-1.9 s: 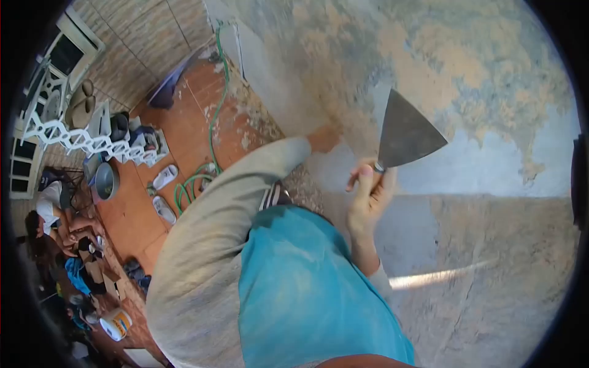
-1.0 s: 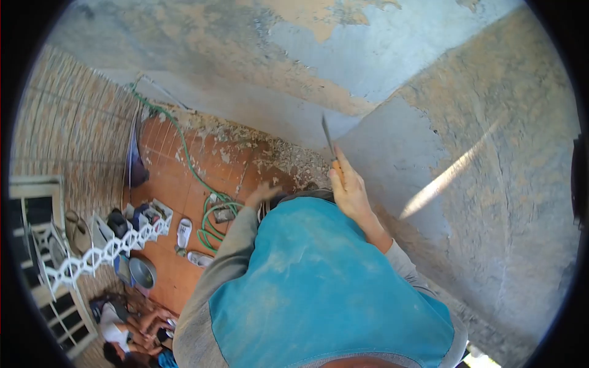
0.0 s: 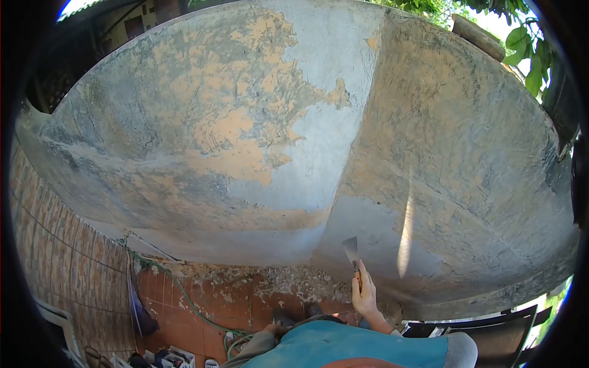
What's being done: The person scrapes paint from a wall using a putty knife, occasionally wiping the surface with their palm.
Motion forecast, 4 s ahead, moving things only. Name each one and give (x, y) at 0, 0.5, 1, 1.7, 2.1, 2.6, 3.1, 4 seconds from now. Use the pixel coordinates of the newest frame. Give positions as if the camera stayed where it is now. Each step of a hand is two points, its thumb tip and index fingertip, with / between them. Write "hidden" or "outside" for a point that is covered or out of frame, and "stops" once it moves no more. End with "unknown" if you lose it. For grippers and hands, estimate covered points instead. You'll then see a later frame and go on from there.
putty knife with wooden handle: (353, 256) (360, 217) (315, 204) (299, 213) (298, 213) (302, 218) (314, 233) (318, 234)
left hand: (290, 325)/(276, 321) (282, 313)/(258, 302) (263, 280)/(258, 283) (266, 272)/(258, 270) (274, 275)/(266, 268) (276, 273)/(274, 269) (309, 267)/(310, 258) (333, 243)/(323, 234)
right hand: (356, 278)/(361, 262) (356, 232)/(352, 224) (313, 210)/(316, 209) (303, 221)/(301, 220) (302, 220)/(299, 220) (303, 227)/(305, 222) (314, 245)/(315, 237) (320, 257)/(317, 253)

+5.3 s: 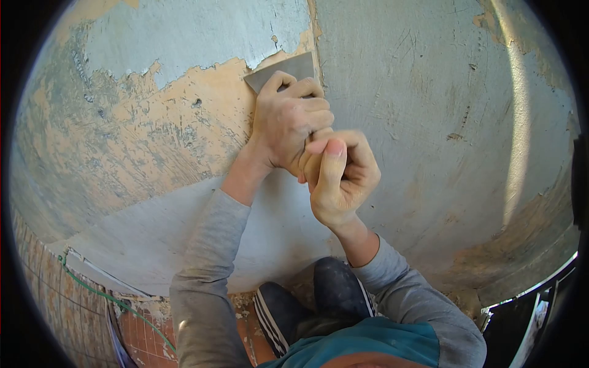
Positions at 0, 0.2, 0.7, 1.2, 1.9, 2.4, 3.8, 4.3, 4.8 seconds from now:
putty knife with wooden handle: (293, 94) (288, 91) (285, 82) (306, 108) (281, 120) (263, 98) (294, 139) (338, 244) (306, 244)
left hand: (339, 130)/(312, 125) (332, 136)/(311, 130) (323, 129)/(308, 121) (339, 151)/(326, 153) (263, 47)/(258, 46) (264, 40)/(257, 40) (72, 104)/(79, 81) (220, 289)/(221, 289) (236, 290)/(236, 291)
right hand: (335, 140)/(313, 150) (333, 134)/(316, 142) (335, 124)/(316, 133) (335, 169)/(349, 135) (301, 166)/(299, 137) (280, 138)/(279, 112) (320, 181)/(313, 153) (354, 268)/(349, 254) (326, 272)/(325, 255)

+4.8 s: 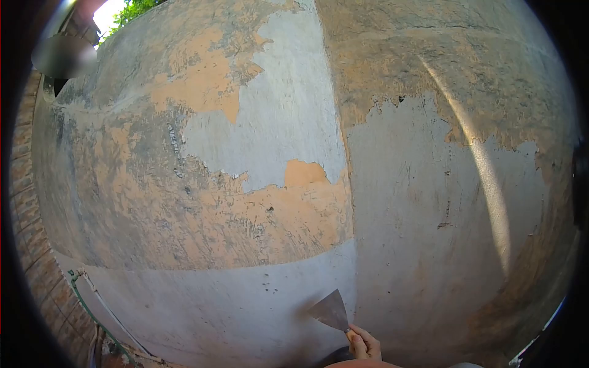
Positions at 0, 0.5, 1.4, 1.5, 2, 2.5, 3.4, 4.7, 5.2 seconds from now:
putty knife with wooden handle: (336, 317) (343, 325) (372, 321) (372, 320) (363, 283) (354, 242) (343, 220) (350, 222) (350, 215)
left hand: (256, 366)/(255, 367) outside (336, 184)/(341, 175) (336, 184)/(342, 177) (337, 184)/(340, 181) (335, 182)/(339, 179) (334, 184)/(338, 173) (341, 179)/(337, 177) (349, 176)/(341, 169)
right hand: (352, 338)/(351, 326) (357, 340)/(355, 332) (390, 338)/(383, 326) (389, 337)/(383, 325) (382, 305)/(374, 290) (371, 267)/(363, 253) (359, 242)/(353, 227) (365, 243)/(361, 229) (360, 238)/(355, 225)

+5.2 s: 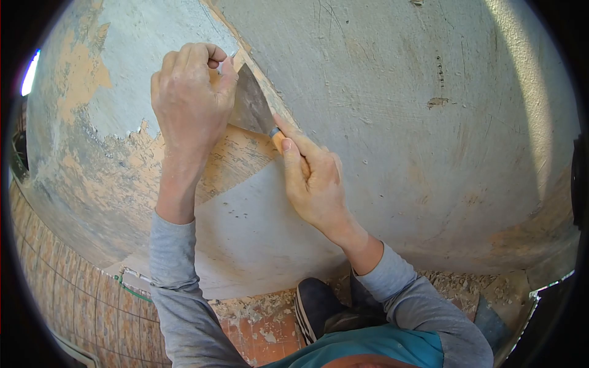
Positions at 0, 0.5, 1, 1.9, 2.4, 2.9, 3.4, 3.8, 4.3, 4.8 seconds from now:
putty knife with wooden handle: (260, 115) (267, 118) (251, 89) (283, 136) (247, 131) (241, 120) (246, 124) (244, 115) (242, 107) (243, 108)
left hand: (236, 61)/(220, 58) (231, 56)/(227, 50) (227, 48)/(221, 52) (215, 55)/(215, 48) (287, 178)/(273, 109) (281, 159)/(267, 100) (225, 78)/(221, 70) (224, 69)/(217, 72) (220, 71)/(214, 72) (231, 64)/(218, 55)
right hand: (285, 144)/(280, 124) (298, 147)/(292, 119) (282, 114)/(275, 94) (313, 169)/(308, 139) (279, 158)/(271, 137) (272, 140)/(263, 125) (279, 144)/(269, 122) (271, 142)/(265, 120) (267, 131)/(264, 107) (269, 137)/(265, 116)

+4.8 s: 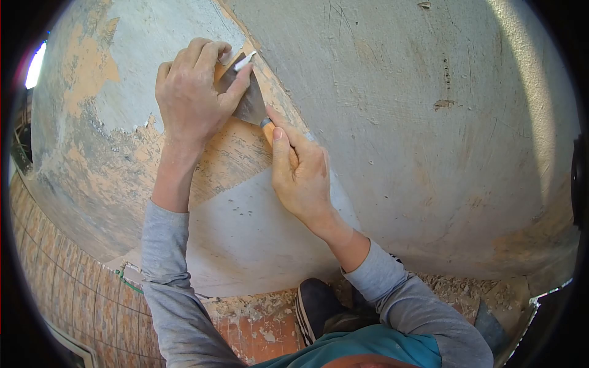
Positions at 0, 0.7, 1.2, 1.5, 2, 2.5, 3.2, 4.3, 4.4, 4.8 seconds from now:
putty knife with wooden handle: (252, 105) (259, 95) (265, 102) (265, 98) (265, 92) (234, 44) (252, 118) (267, 118) (265, 113) (272, 116)
left hand: (241, 61)/(228, 52) (218, 51)/(217, 47) (242, 41)/(234, 31) (238, 39)/(231, 37) (237, 40)/(229, 40) (213, 26)/(206, 31) (267, 122)/(256, 70) (225, 72)/(228, 47) (228, 66)/(231, 44) (224, 61)/(228, 51)
right hand: (277, 134)/(274, 114) (296, 111)/(285, 97) (303, 125)/(292, 105) (297, 127)/(290, 111) (298, 118)/(292, 105) (259, 52)/(257, 49) (280, 138)/(272, 117) (305, 144)/(295, 132) (303, 139)/(294, 125) (308, 141)/(300, 127)

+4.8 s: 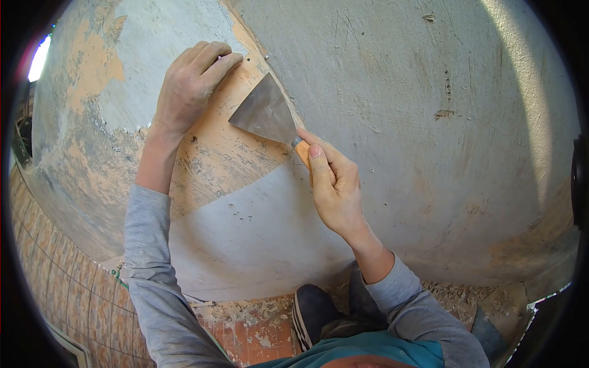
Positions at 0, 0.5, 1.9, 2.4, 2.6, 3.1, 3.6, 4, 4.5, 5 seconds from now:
putty knife with wooden handle: (277, 122) (279, 123) (252, 118) (246, 112) (242, 107) (289, 149) (274, 118) (270, 135) (261, 109) (268, 100)
left hand: (231, 66)/(235, 56) (228, 68)/(241, 56) (291, 151)/(292, 111) (281, 136)/(279, 106) (277, 136)/(280, 101) (235, 65)/(227, 62) (227, 54)/(214, 60) (204, 55)/(190, 36) (261, 91)/(247, 45) (308, 122)/(316, 71)
right hand: (312, 148)/(303, 134) (314, 149)/(304, 135) (285, 136)/(273, 127) (282, 124)/(269, 132) (282, 121)/(269, 121) (324, 164)/(311, 154) (309, 134)/(299, 121) (301, 160)/(291, 140) (295, 124)/(284, 112) (302, 109)/(289, 115)

